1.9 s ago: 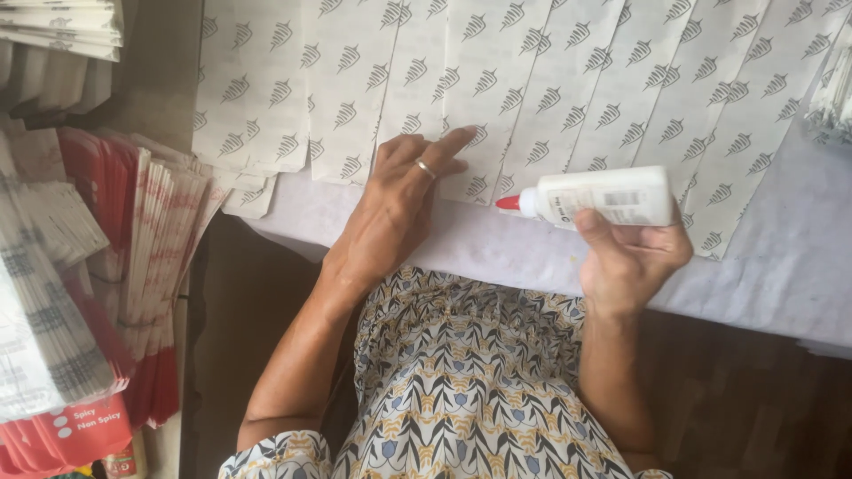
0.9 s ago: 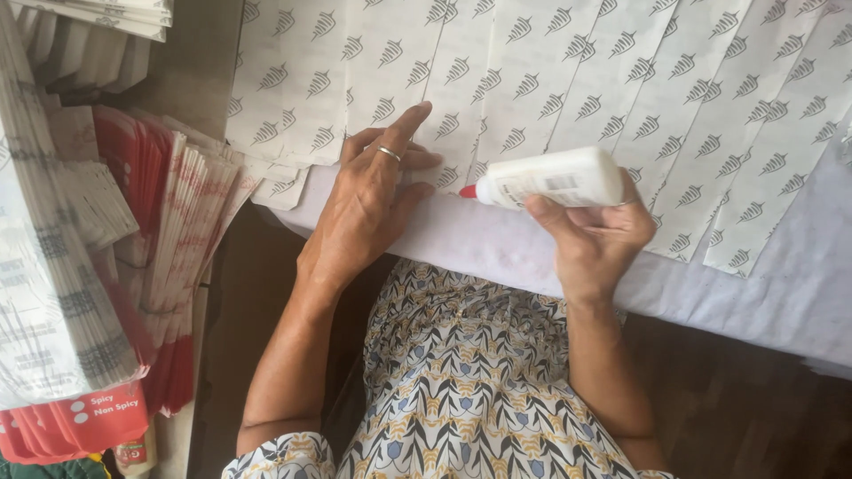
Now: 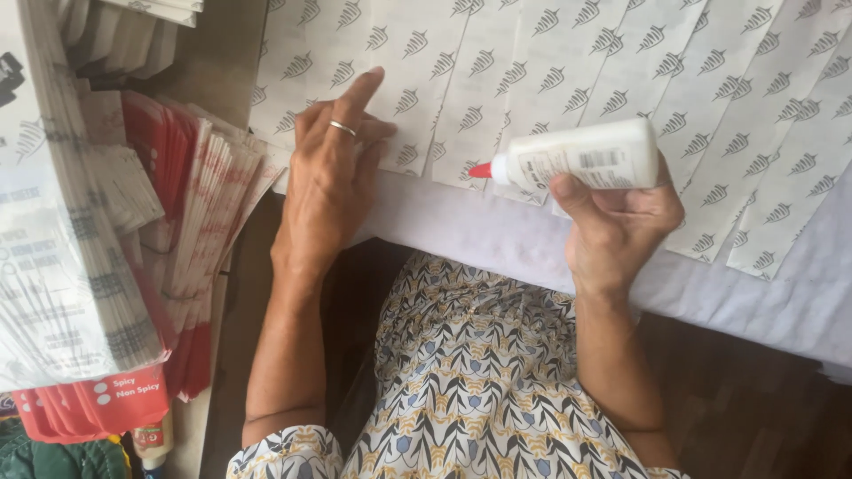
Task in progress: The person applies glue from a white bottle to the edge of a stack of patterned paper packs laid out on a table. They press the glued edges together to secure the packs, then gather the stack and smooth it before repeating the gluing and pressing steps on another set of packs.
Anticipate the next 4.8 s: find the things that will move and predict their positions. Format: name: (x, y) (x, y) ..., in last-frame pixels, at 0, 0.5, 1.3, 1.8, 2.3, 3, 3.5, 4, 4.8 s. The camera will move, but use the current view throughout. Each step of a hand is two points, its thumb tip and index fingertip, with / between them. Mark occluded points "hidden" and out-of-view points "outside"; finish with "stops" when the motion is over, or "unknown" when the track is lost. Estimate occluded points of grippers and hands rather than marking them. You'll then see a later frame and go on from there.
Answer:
white glue bottle with red tip: (575, 158) (453, 139) (452, 137) (687, 188) outside outside stops
left hand: (384, 138)/(376, 81) (371, 180)/(352, 87) (368, 157)/(354, 84) (366, 154)/(377, 104) (675, 237)/(703, 216) (743, 258)/(762, 254) (736, 254)/(721, 252) (719, 243)/(711, 235) (720, 237)/(743, 224)
right hand: (556, 175)/(600, 148) (437, 164)/(468, 129) (435, 163)/(470, 134) (687, 216)/(708, 187) outside (787, 273)/(793, 268) (777, 262)/(776, 264) (777, 251)/(793, 261) (774, 248)/(799, 248)

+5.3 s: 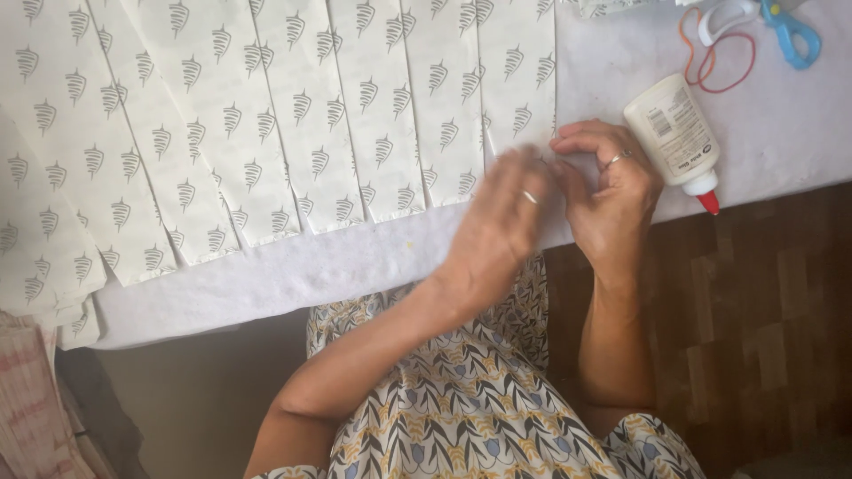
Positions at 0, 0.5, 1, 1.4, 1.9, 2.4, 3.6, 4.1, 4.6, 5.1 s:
left hand: (509, 200)/(543, 177) (515, 232)/(535, 205) (518, 253)/(538, 240) (419, 209)/(435, 192) (432, 204)/(434, 200) (437, 188)/(432, 191) (430, 188)/(432, 175) (415, 206)/(440, 176) (366, 225)/(367, 211) (361, 223)/(366, 218)
right hand: (550, 155)/(558, 147) (546, 154)/(559, 149) (531, 159)/(552, 150) (467, 202)/(468, 182) (480, 194)/(476, 187) (473, 180)/(484, 184) (459, 177)/(474, 167) (474, 173)/(475, 167) (400, 217)/(397, 204) (412, 210)/(409, 207)

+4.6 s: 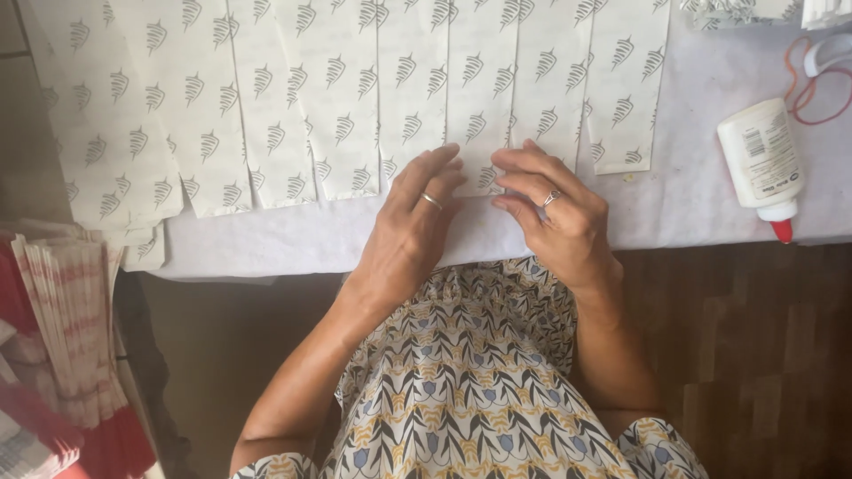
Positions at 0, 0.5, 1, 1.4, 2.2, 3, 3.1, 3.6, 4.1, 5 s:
left hand: (451, 196)/(460, 181) (447, 192)/(452, 188) (453, 177)/(453, 181) (447, 179)/(448, 168) (445, 181)/(454, 163) (389, 198)/(389, 197) (388, 193)/(385, 193) (394, 185)/(383, 184) (391, 175)/(383, 167) (321, 198)/(325, 181)
right hand: (490, 193)/(493, 178) (499, 188)/(498, 184) (486, 174)/(502, 181) (496, 169)/(497, 158) (489, 169)/(492, 155) (428, 193)/(429, 189) (427, 191)/(429, 187) (423, 175)/(436, 177) (423, 172)/(431, 167) (390, 185)/(377, 173)

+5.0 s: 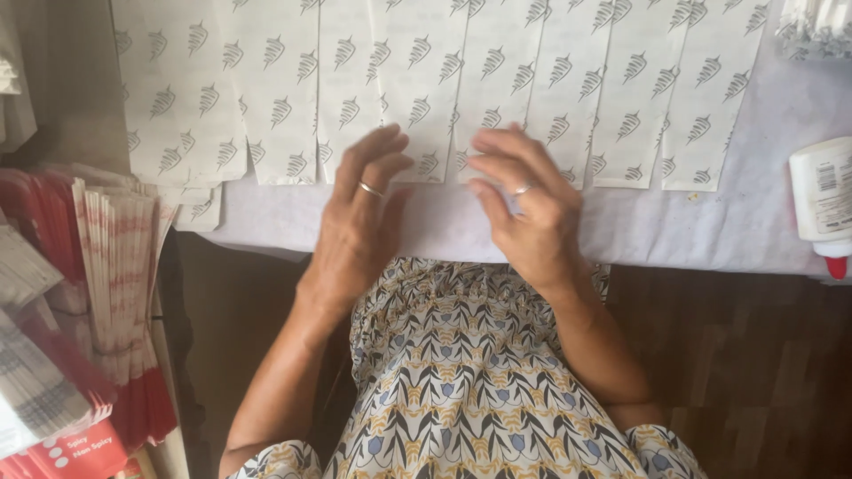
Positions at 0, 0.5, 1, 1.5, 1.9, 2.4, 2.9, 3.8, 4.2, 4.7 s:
left hand: (402, 181)/(414, 165) (390, 181)/(391, 178) (399, 170)/(392, 169) (386, 170)/(380, 153) (397, 164)/(388, 144) (360, 177)/(366, 160) (324, 187)/(320, 172) (326, 169)/(317, 173) (313, 172)/(296, 154) (331, 165)/(299, 142)
right hand: (472, 177)/(467, 164) (432, 181)/(435, 180) (430, 166)/(443, 178) (435, 162)/(437, 158) (436, 164)/(439, 158) (438, 162)/(424, 155) (360, 185)/(361, 174) (362, 167)/(376, 179) (356, 167)/(365, 160) (365, 169)/(364, 161)

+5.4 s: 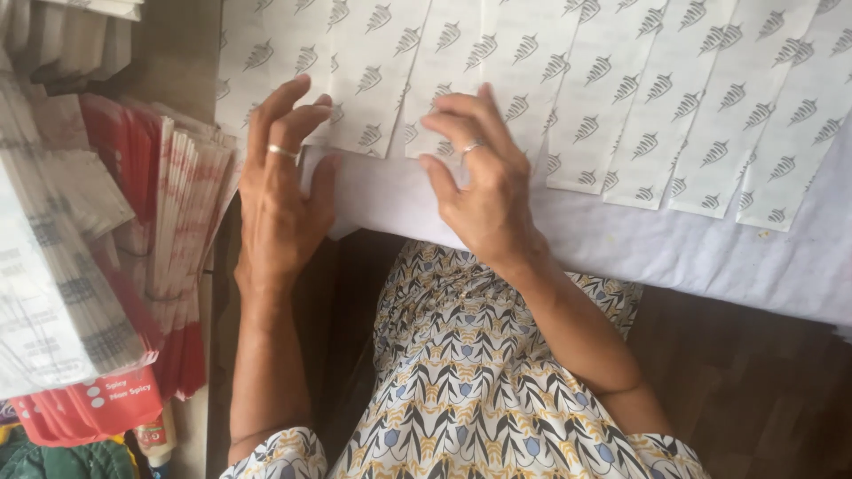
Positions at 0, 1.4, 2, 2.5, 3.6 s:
left hand: (325, 146)/(327, 117) (340, 139)/(327, 130) (363, 142)/(324, 114) (344, 140)/(335, 120) (394, 217)/(404, 221)
right hand: (419, 156)/(424, 126) (377, 139)/(390, 139) (389, 143)/(390, 136) (396, 146)/(398, 131) (636, 270)/(628, 277)

